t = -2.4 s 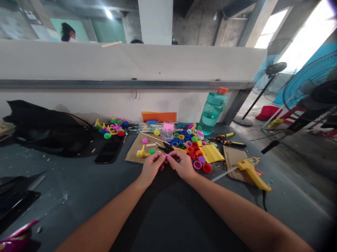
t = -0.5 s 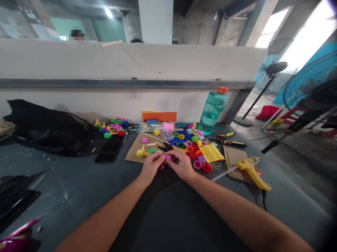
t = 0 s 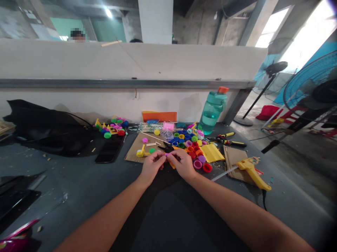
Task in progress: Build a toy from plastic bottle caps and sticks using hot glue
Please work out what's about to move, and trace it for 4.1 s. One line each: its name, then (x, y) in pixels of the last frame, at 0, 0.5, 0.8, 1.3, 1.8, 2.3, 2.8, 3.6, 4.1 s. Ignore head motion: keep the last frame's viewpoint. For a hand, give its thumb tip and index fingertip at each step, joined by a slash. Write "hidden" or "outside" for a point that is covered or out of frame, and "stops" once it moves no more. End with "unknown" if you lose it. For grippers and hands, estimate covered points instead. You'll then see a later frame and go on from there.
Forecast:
left hand: (166, 156)/(166, 158) (167, 156)/(166, 159) (166, 156)/(166, 158) (164, 154)/(165, 158) (164, 157)/(167, 152) (167, 160)/(169, 151) (167, 162)/(168, 149) (167, 158)/(168, 151) (164, 154)/(165, 157)
right hand: (169, 155)/(168, 157) (169, 155)/(168, 155) (170, 155)/(167, 155) (169, 157)/(167, 153) (170, 156)/(168, 152) (171, 153)/(170, 149) (172, 154)/(170, 149) (169, 156)/(169, 153) (168, 158)/(167, 154)

